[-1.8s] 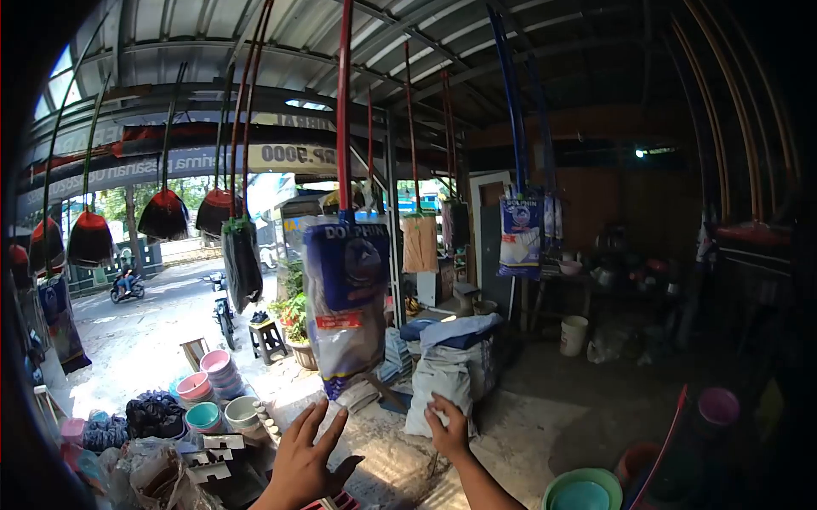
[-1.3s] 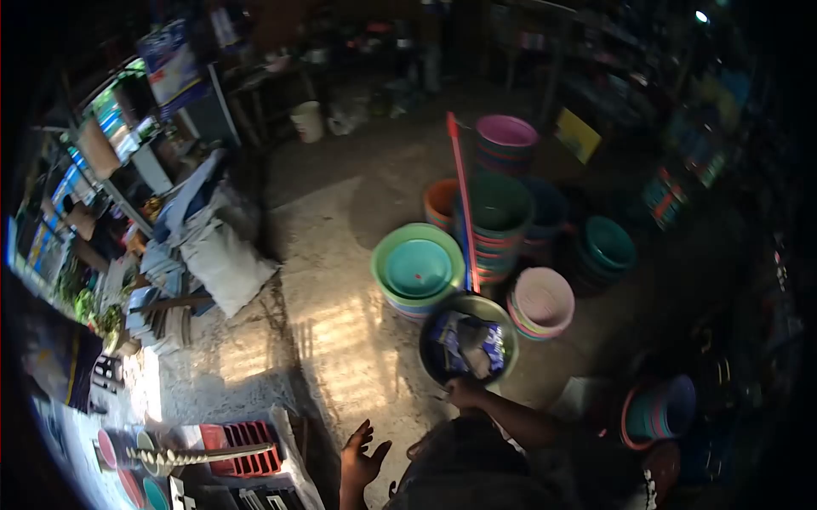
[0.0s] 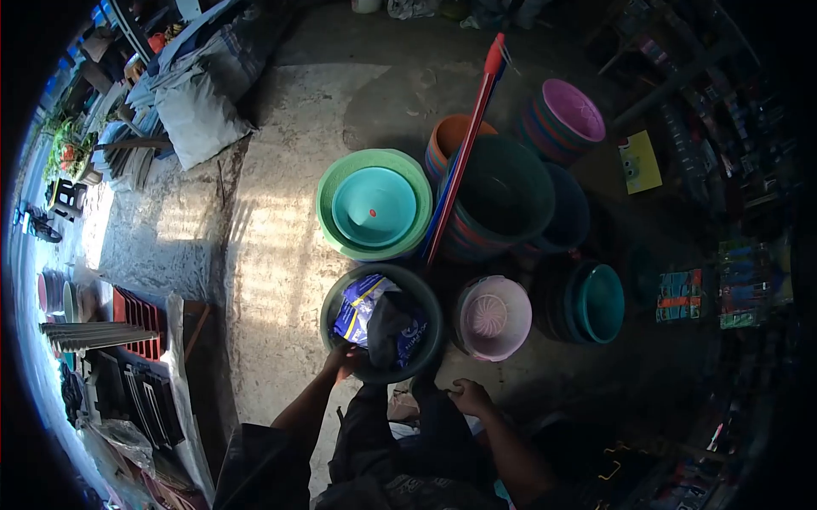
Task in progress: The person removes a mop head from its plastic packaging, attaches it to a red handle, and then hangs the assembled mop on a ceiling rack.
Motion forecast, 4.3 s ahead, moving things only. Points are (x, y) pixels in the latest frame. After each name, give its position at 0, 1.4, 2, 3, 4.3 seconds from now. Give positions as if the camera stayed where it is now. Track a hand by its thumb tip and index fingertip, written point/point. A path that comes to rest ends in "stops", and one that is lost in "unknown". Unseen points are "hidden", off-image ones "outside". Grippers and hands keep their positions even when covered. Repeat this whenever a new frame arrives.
mop head in blue plastic packaging: (363, 309) (374, 316) (353, 370) (400, 387) (303, 406)
dark cloth: (392, 326) (456, 335) (370, 348) (378, 413) (371, 350)
left hand: (364, 358)/(353, 349) (396, 338)/(385, 338) (385, 418)/(380, 387) (431, 406)/(386, 384) (306, 399)/(318, 373)
right hand: (447, 395)/(454, 383) (470, 349)/(469, 326) (410, 374)/(396, 346) (448, 462)/(425, 447) (433, 456)/(424, 430)

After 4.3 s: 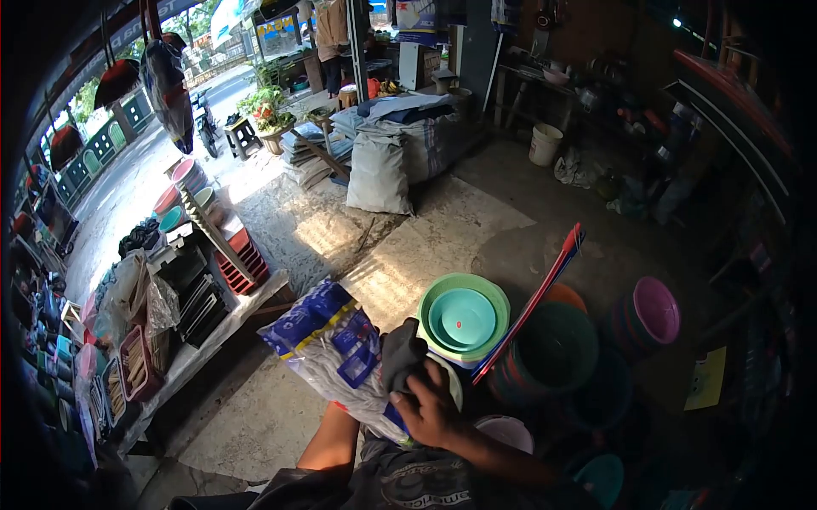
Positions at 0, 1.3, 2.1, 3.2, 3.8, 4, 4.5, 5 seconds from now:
mop head in blue plastic packaging: (342, 360) (307, 350) (362, 386) (406, 374) (398, 423) (381, 382) (383, 398) (395, 394)
dark cloth: (403, 358) (445, 334) (461, 349) (463, 355) (387, 380) (406, 407) (414, 400) (420, 418)
left hand: (356, 345)/(373, 338) (313, 322)/(322, 327) (325, 360)/(367, 358) (415, 379)/(402, 350) (417, 402)/(411, 374) (386, 387)/(369, 375) (383, 409)/(373, 390) (389, 405)/(383, 395)
right hand: (394, 397)/(402, 380) (429, 356)/(419, 342) (455, 363)/(452, 347) (470, 381)/(478, 362) (418, 401)/(425, 383) (424, 415)/(431, 406) (413, 401)/(424, 400) (420, 405)/(428, 410)

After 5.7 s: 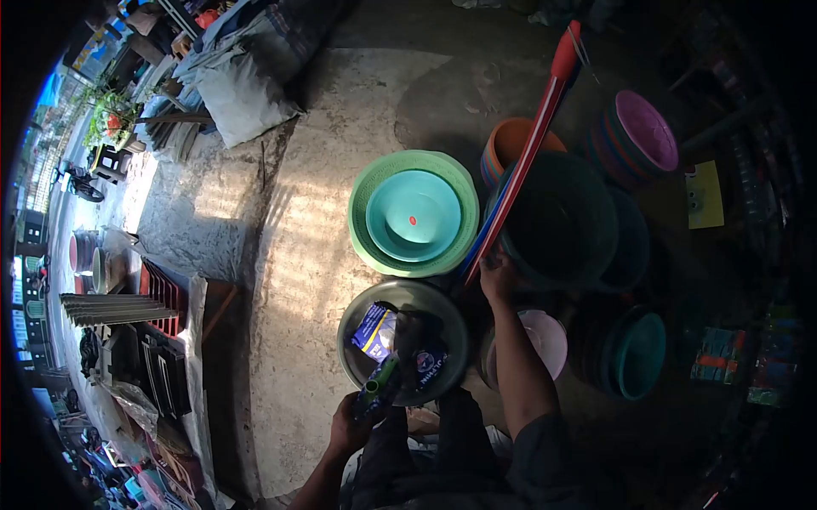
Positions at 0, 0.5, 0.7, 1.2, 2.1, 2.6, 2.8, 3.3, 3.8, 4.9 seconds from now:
mop head in blue plastic packaging: (375, 388) (385, 406) (386, 414) (392, 419) (242, 472) (263, 466) (266, 457) (309, 463) (328, 479) (397, 479)
red mop handle: (526, 153) (536, 150) (646, 219) (678, 294) (594, 253) (614, 272) (642, 280) (669, 261) (629, 245) hidden
left hand: (382, 415)/(362, 398) (390, 434)/(368, 416) (396, 434)/(373, 413) (398, 438)/(373, 408) (274, 460)/(261, 443) (313, 450)/(301, 433) (322, 443)/(322, 431) (356, 447)/(354, 428) (382, 465)/(365, 442) (383, 481)/(364, 467)
right hand: (481, 260)/(495, 257) (486, 257)/(491, 259) (543, 289)/(551, 282) (707, 274)/(696, 268) (716, 217)/(714, 232) (714, 243)/(712, 258) (702, 270)/(705, 259) (565, 342)/(569, 319) (484, 358)/(485, 338) (351, 476)/(330, 439)

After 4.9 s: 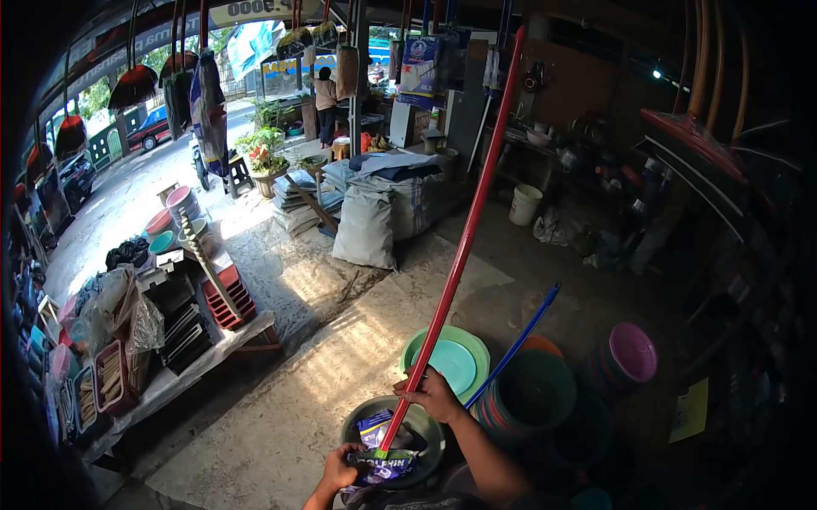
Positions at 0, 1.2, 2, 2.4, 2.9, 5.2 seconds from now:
mop head in blue plastic packaging: (378, 469) (398, 442) (398, 443) (410, 443) (401, 440) hidden
red mop handle: (470, 229) (498, 242) (504, 234) (472, 238) (481, 227) hidden
left hand: (369, 466)/(363, 451) (412, 438)/(389, 424) (406, 439)/(387, 419) (408, 440)/(398, 418) (405, 433)/(390, 415) unknown
right hand: (403, 396)/(406, 375) (420, 357)/(430, 367) (416, 366)/(427, 381) (419, 383)/(425, 391) (408, 367)/(421, 383) unknown

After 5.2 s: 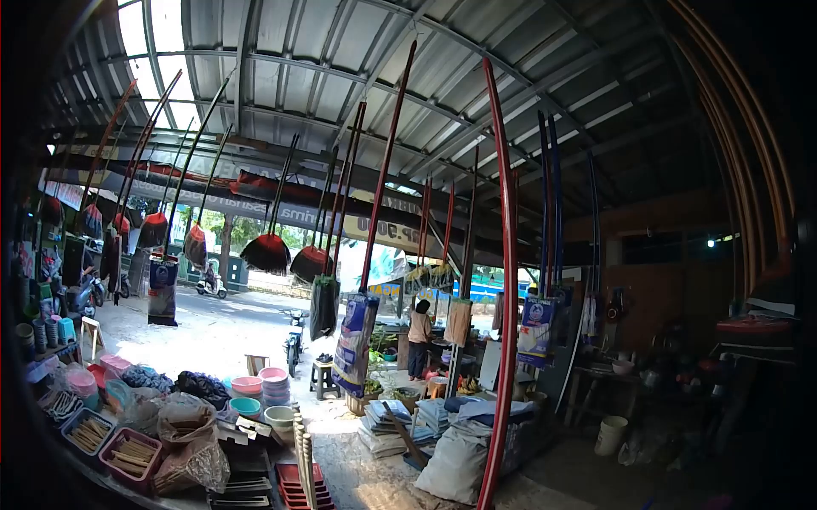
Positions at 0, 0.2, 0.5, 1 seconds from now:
mop head in blue plastic packaging: hidden hidden (362, 397) (373, 311)
red mop handle: hidden (453, 244) (394, 183) (385, 139)

